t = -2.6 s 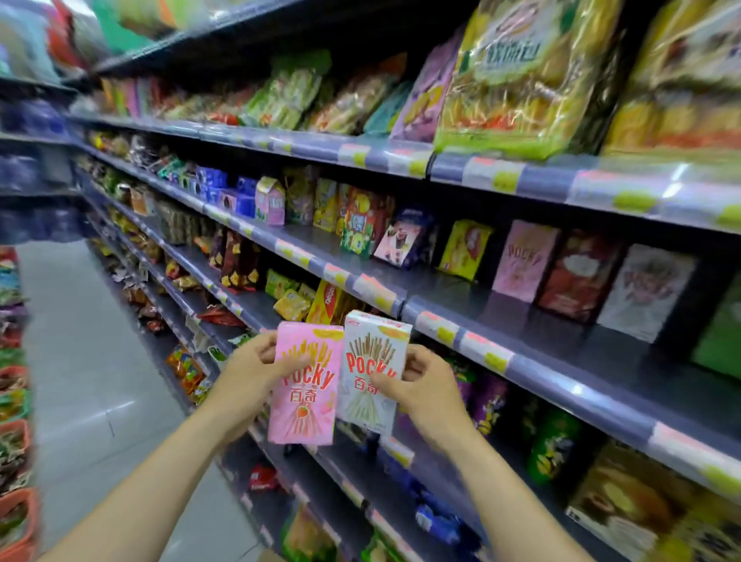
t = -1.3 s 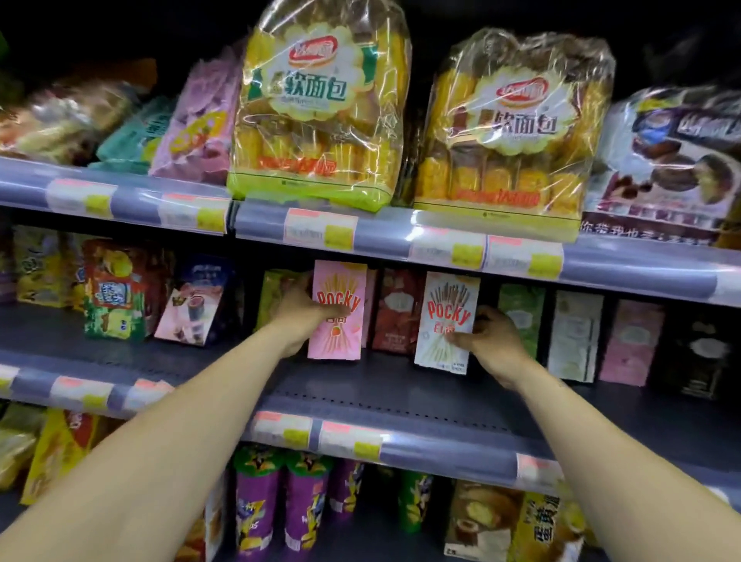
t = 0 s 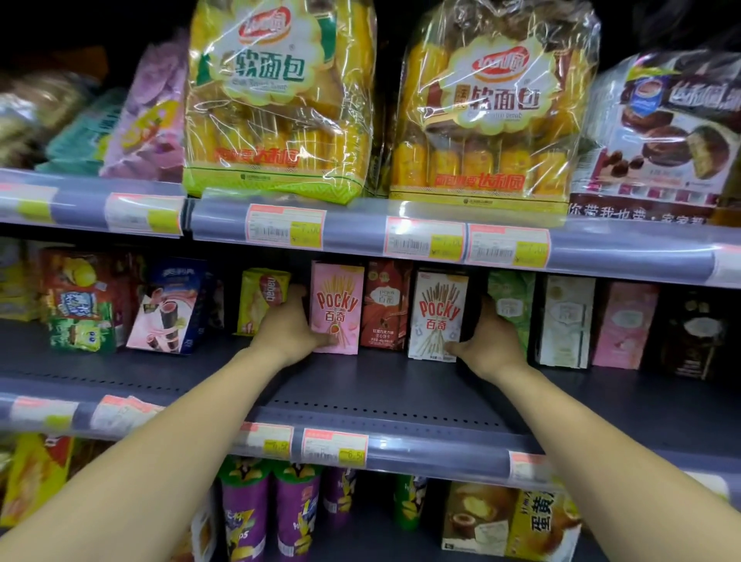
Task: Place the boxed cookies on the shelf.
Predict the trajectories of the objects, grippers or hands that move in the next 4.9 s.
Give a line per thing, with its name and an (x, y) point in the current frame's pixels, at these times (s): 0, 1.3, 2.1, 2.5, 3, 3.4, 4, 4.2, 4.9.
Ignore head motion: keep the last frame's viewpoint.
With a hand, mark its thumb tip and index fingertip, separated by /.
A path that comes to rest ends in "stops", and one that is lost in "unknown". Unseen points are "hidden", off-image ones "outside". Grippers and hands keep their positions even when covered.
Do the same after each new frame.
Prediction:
white Pocky box: (438, 316) hidden hidden hidden hidden hidden (452, 334) stops
red Pejoy box: outside outside outside outside outside outside outside outside (334, 358)
white Pocky box: outside outside outside outside outside outside outside (200, 558) (419, 356)
left hand: (339, 340)/(308, 299) outside outside outside outside outside outside (18, 530)/outside (341, 304)/(323, 288)
right hand: (444, 345)/(472, 303) outside outside outside outside outside outside (222, 484)/(228, 466) (439, 309)/(440, 301)

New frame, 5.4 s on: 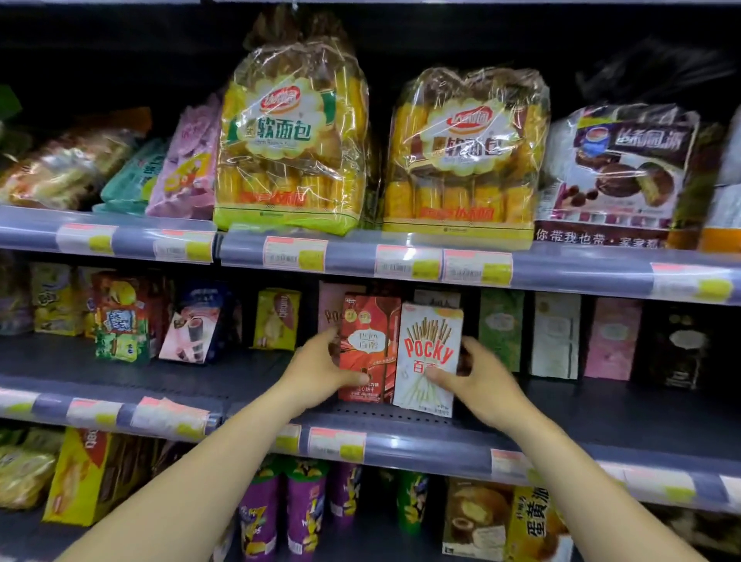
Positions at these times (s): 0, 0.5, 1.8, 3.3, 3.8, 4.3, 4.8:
red Pejoy box: (368, 348) (381, 335) stops
white Pocky box: (427, 359) (435, 344) (431, 328) stops
left hand: (371, 382)/(358, 337) (380, 370)/(360, 333) (339, 349)/(324, 343) outside outside outside outside
right hand: (426, 375)/(439, 345) (437, 381)/(451, 348) (412, 360)/(432, 348) outside outside outside outside

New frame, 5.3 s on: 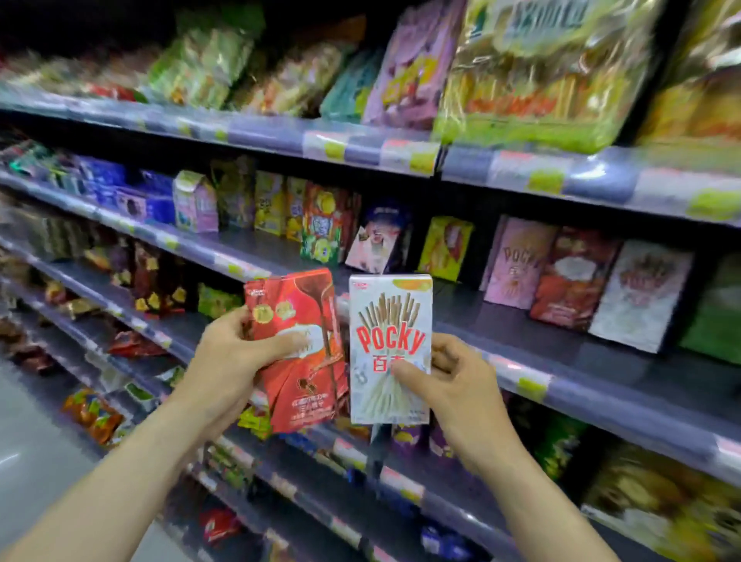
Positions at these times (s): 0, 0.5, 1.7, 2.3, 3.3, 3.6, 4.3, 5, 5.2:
red Pejoy box: (298, 349) (494, 295) (562, 284) (566, 279) stops
white Pocky box: (390, 349) (582, 311) (631, 302) (627, 296) stops
green Pejoy box: outside outside outside outside outside outside outside outside (227, 522)
cream white Pejoy box: outside outside outside outside outside outside outside (265, 559) (293, 520)
left hand: (313, 348)/(299, 315) (502, 276)/(495, 269) (558, 270)/(527, 262) (282, 365)/(286, 364) outside outside outside (202, 519)/(206, 530) (240, 495)/(229, 480)
right hand: (396, 370)/(405, 351) (590, 321)/(600, 312) (643, 306)/(671, 315) (350, 377)/(354, 373) outside outside outside (270, 525)/(274, 516) (297, 499)/(308, 478)

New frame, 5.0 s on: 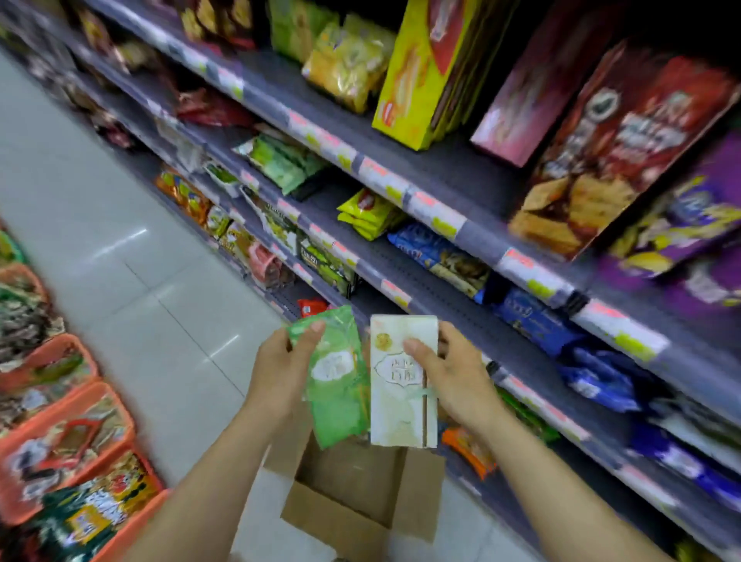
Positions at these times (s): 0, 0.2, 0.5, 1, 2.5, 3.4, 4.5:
green Pejoy box: (333, 375) (380, 347) outside hidden hidden hidden hidden
cream white Pejoy box: (404, 380) (483, 363) outside hidden hidden hidden hidden
left hand: (322, 322)/(326, 334) (399, 313)/(369, 286) outside unknown
right hand: (406, 344)/(410, 334) (487, 333)/(496, 304) outside unknown

